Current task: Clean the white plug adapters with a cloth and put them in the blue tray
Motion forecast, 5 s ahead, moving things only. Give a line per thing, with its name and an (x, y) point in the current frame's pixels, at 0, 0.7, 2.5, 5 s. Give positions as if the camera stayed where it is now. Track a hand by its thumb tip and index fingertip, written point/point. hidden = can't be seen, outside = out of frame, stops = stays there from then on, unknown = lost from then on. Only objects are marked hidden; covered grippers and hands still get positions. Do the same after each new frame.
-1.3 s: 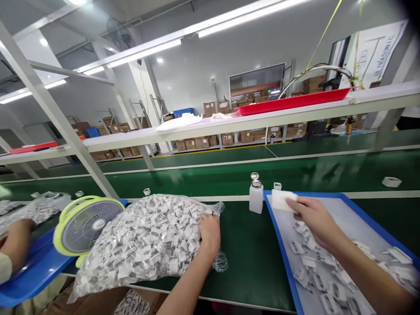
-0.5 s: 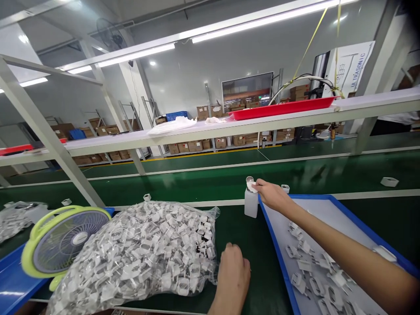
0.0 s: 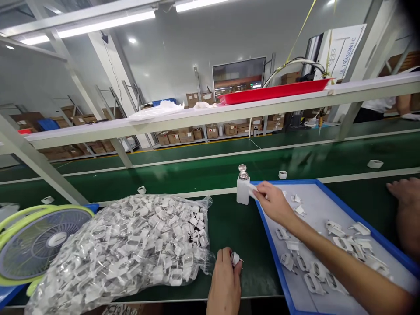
white cleaning cloth: (247, 189) (241, 261) (258, 273) hidden
white plug adapter: (236, 259) (235, 266) (245, 273) (261, 292)
left hand: (233, 262)/(233, 252) (233, 275)/(239, 267) (249, 285)/(248, 269) (270, 310)/(258, 280)
right hand: (249, 195)/(252, 197) (251, 283)/(232, 258) (257, 281)/(245, 279) unknown

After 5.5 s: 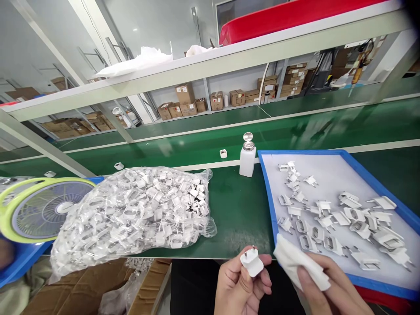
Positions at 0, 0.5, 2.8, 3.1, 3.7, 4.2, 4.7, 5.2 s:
white cleaning cloth: hidden hidden hidden (278, 164) (247, 148) (248, 147) (251, 220) (238, 232)
white plug adapter: hidden hidden hidden hidden hidden (244, 230) (232, 234) (230, 234)
left hand: (250, 271)/(256, 252) (252, 273)/(256, 260) (204, 199)/(203, 189) (205, 195)/(201, 188) (212, 201)/(214, 190) (246, 232)/(247, 228) (233, 242)/(231, 216) (228, 238)/(235, 230)

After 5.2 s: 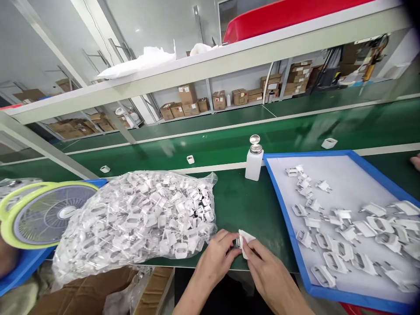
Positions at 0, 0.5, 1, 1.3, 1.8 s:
white cleaning cloth: (246, 242) (241, 235) (245, 255) (245, 252) (243, 235)
right hand: (252, 259)/(236, 242) (249, 244)/(239, 246) (248, 273)/(239, 252) (250, 267)/(240, 245) (249, 241)/(243, 252)

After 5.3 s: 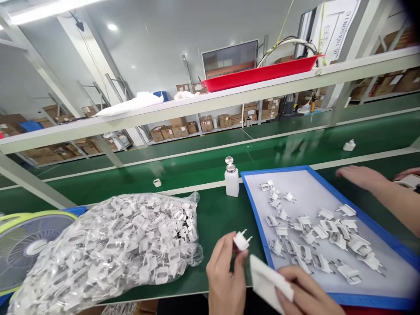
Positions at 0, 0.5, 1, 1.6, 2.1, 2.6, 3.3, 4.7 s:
white cleaning cloth: hidden hidden hidden (229, 168) (231, 169) (230, 244) (228, 254) hidden
white plug adapter: hidden hidden hidden (232, 246) (226, 255) (225, 252) hidden (233, 249)
left hand: (238, 248)/(239, 233) (245, 214)/(246, 210) (192, 218)/(188, 211) (221, 253)/(235, 241) (224, 267)/(226, 247) (221, 259)/(230, 247) (218, 256)/(227, 243) (229, 259)/(229, 245)

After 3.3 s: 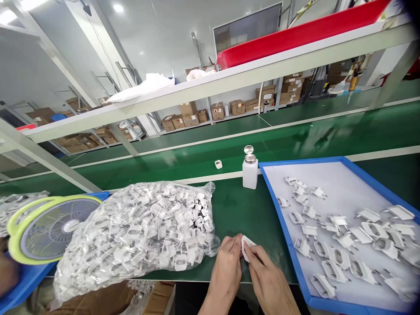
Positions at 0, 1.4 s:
left hand: (236, 247)/(245, 235) (249, 253)/(249, 238)

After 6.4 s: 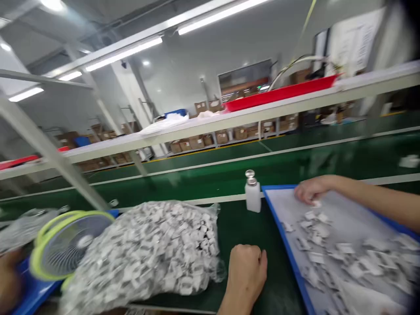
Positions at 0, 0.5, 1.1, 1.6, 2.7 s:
white cleaning cloth: (364, 297) (289, 221) (250, 182) (250, 181) (268, 287)
left hand: (261, 253)/(263, 269) (215, 244)/(211, 235) (211, 238)/(209, 230) (265, 278)/(263, 270) (259, 290)/(260, 271)

